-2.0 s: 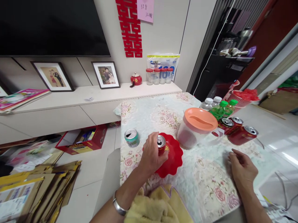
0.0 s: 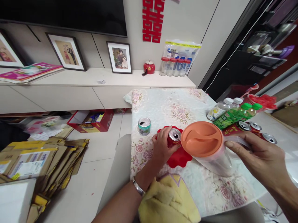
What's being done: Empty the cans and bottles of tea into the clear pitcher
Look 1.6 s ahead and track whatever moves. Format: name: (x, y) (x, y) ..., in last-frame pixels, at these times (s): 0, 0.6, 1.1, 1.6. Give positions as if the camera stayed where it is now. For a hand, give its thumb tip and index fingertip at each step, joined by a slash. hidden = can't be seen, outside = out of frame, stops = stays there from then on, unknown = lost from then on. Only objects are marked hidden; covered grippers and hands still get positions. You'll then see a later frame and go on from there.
right hand: (227, 143)/(229, 143) (221, 141)/(224, 138) unknown

